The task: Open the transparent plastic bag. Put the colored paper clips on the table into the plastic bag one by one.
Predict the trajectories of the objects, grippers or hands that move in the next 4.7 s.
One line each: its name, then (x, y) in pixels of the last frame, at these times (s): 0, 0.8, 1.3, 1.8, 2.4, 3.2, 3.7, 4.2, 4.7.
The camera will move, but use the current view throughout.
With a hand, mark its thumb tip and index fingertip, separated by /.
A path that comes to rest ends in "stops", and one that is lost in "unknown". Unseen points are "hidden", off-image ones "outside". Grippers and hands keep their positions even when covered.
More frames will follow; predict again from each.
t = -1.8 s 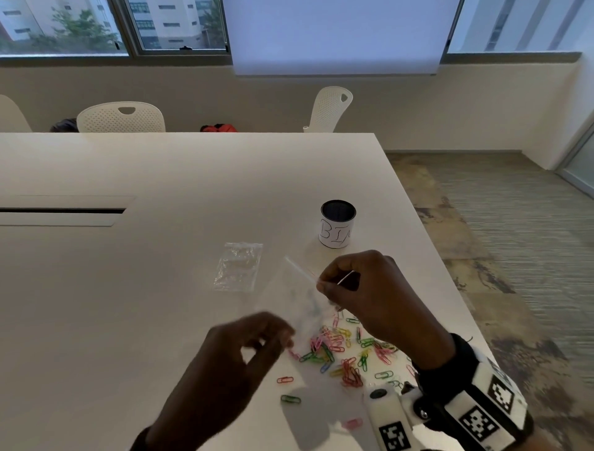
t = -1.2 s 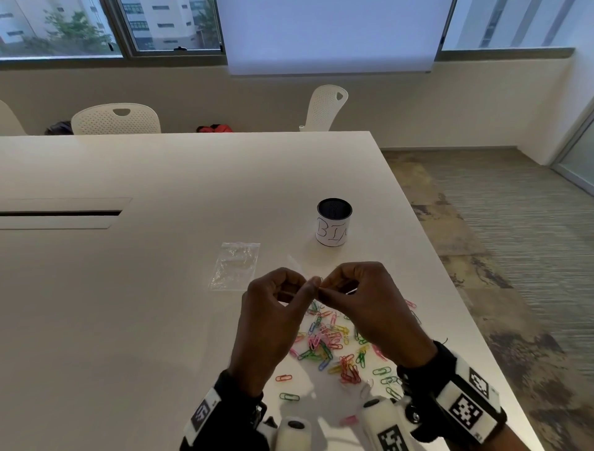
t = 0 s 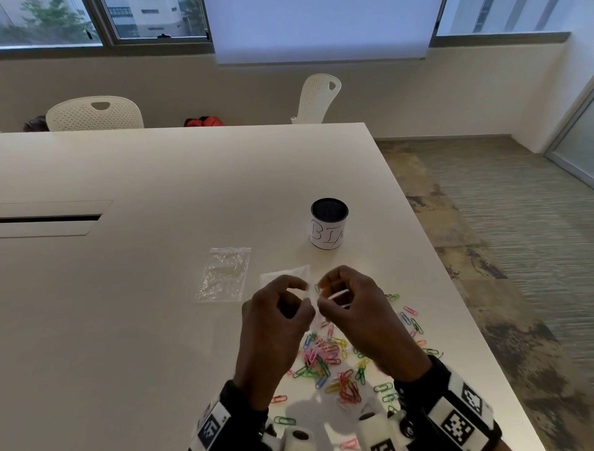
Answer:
transparent zip plastic bag: (299, 282) (303, 283) (304, 289) (290, 302) (244, 310) (253, 317) (257, 318) (264, 319) (248, 320)
left hand: (313, 298)/(314, 290) (305, 289)/(296, 290) (306, 293)/(291, 288) (315, 343)/(289, 263) (262, 338)/(244, 290) (273, 343)/(254, 295) (278, 344)/(258, 296) (284, 342)/(265, 297) (270, 343)/(251, 297)
right hand: (316, 298)/(318, 290) (309, 296)/(320, 283) (319, 287)/(325, 287) (304, 293)/(308, 292) (311, 328)/(304, 281) (311, 322)/(309, 326) (321, 310)/(321, 307) (281, 302)/(281, 292) (296, 281)/(290, 278)

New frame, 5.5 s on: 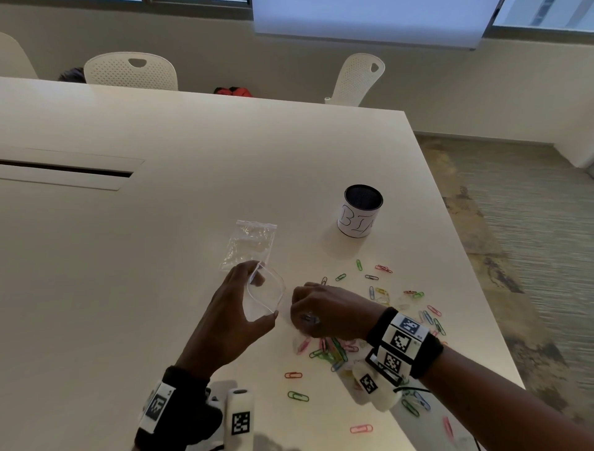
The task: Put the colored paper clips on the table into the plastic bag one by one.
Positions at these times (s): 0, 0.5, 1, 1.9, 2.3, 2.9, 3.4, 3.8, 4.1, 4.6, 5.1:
transparent zip plastic bag: (264, 291) (266, 294) (276, 295) (282, 298) (288, 294) (289, 290) (289, 291) stops
left hand: (277, 316)/(264, 271) (278, 317)/(266, 273) (288, 319)/(277, 275) (298, 319)/(287, 275) (299, 317)/(290, 274) (302, 315)/(292, 269) (300, 316)/(290, 270) (304, 318)/(293, 272) (305, 318)/(295, 276) (302, 318)/(295, 271) (300, 316)/(292, 275)
right hand: (300, 331)/(294, 322) (313, 328)/(307, 324) (332, 311)/(329, 308) (300, 283)/(292, 275) (356, 259)/(352, 256) (366, 283)/(361, 278) (342, 323)/(338, 308) (354, 311)/(351, 312) (350, 293)/(350, 287) (296, 287)/(295, 279) (322, 268)/(319, 262)

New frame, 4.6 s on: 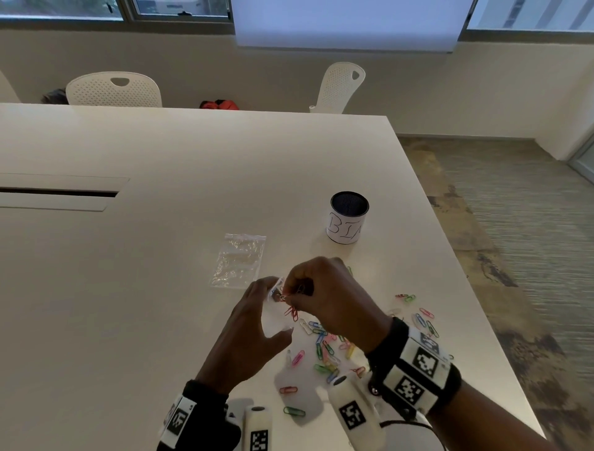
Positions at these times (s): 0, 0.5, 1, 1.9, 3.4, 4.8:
transparent zip plastic bag: (277, 310) (278, 308) (276, 305) (277, 308) (274, 311) (264, 312)
left hand: (294, 330)/(284, 283) (291, 329)/(281, 288) (293, 330)/(279, 287) (291, 331)/(279, 288) (289, 333)/(277, 291) (275, 333)/(267, 290)
right hand: (285, 299)/(283, 292) (311, 279)/(307, 273) (308, 312)/(317, 276) (320, 352)/(309, 332) (293, 292)/(288, 285) (315, 327)/(299, 318)

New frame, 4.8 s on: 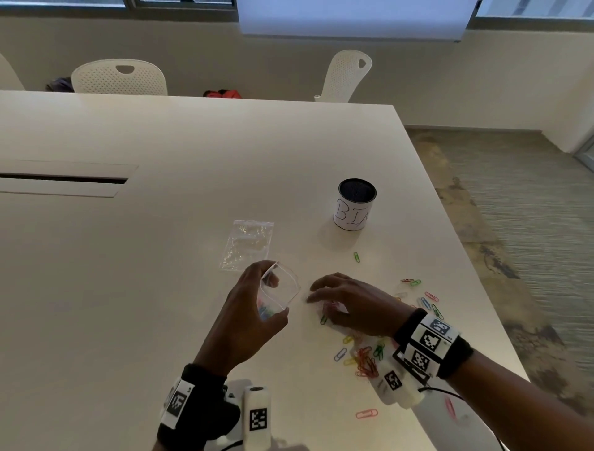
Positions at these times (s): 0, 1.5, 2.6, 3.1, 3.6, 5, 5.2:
transparent zip plastic bag: (276, 292) (289, 288) (286, 290) (284, 290) (290, 291) (301, 293) (298, 295)
left hand: (286, 312)/(278, 271) (296, 310)/(292, 265) (291, 313)/(288, 270) (290, 315)/(286, 270) (294, 313)/(292, 271) (315, 314)/(309, 271) (313, 311)/(305, 268)
right hand: (324, 308)/(308, 300) (345, 286)/(345, 279) (367, 253)/(358, 249) (309, 307)/(309, 297) (352, 329)/(337, 291) (319, 273)/(319, 266) (308, 280)/(303, 268)

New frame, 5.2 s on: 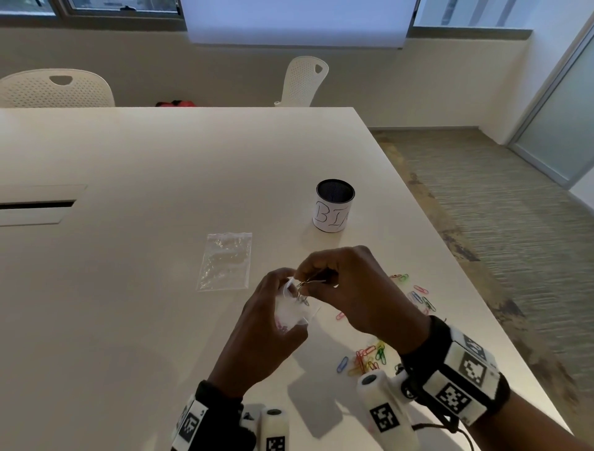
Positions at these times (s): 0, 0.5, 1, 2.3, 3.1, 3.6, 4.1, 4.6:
right hand: (303, 290)/(296, 278) (378, 261)/(375, 255) (402, 290)/(389, 278) (362, 297)/(361, 287) (335, 277)/(329, 268) (418, 277)/(406, 271) (338, 312)/(342, 298) (352, 334)/(345, 301)

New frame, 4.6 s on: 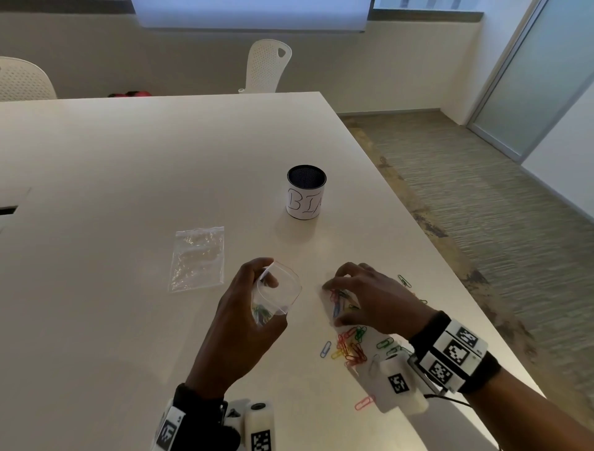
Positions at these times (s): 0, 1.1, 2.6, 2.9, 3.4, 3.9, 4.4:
left hand: (282, 315)/(274, 267) (286, 313)/(275, 266) (294, 319)/(288, 269) (295, 320)/(289, 273) (292, 320)/(284, 273) (287, 317)/(279, 269) (288, 316)/(277, 265)
right hand: (334, 318)/(325, 286) (333, 288)/(337, 284) (409, 321)/(409, 270) (387, 337)/(382, 289) (361, 315)/(357, 309) (357, 288)/(349, 286) (352, 269)/(344, 258)

